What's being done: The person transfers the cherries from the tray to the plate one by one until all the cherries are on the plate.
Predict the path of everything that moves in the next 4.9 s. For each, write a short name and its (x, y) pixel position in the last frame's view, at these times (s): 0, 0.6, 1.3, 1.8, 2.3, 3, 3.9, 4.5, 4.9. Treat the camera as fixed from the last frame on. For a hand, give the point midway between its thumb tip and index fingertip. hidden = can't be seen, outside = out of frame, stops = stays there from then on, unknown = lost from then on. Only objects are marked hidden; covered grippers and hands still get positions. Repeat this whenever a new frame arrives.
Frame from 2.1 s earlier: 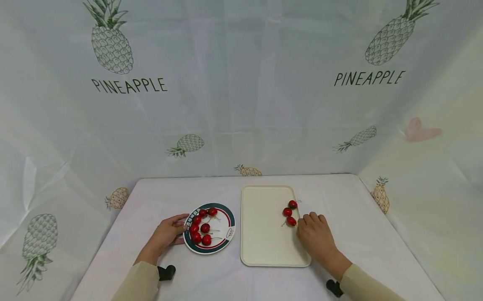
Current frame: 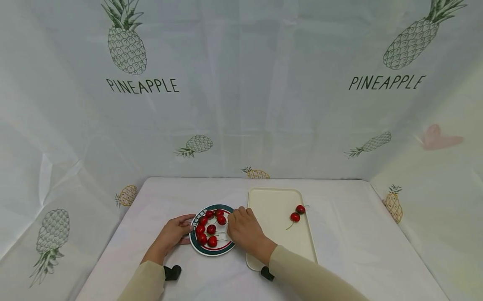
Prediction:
red cherry with stem: (295, 217) (295, 217) (295, 217) hidden hidden (295, 218) (291, 217) (284, 213) (275, 212)
right hand: (232, 227) (230, 229) (259, 223) (287, 224) (293, 229) (303, 234) (306, 233) (299, 224) (291, 223)

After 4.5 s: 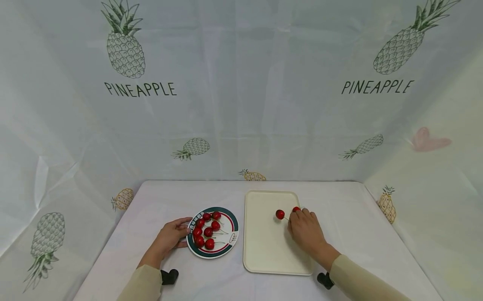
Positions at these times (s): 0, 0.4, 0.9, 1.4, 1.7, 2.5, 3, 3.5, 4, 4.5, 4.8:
red cherry with stem: (280, 214) (271, 214) (246, 213) (226, 216) (224, 218) stops
right hand: (296, 225) (287, 224) (260, 223) (237, 225) (235, 227) (241, 229) (280, 216) (312, 209) stops

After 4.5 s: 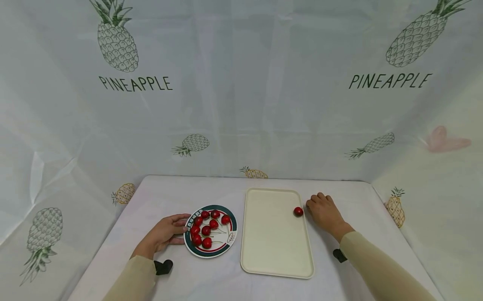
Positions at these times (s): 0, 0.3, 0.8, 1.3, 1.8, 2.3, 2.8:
red cherry with stem: (298, 212) (296, 210) (287, 200) (273, 201) (249, 210) (222, 228) (215, 233)
right hand: (312, 211) (312, 211) (305, 206) (290, 207) (266, 214) (238, 228) (229, 233)

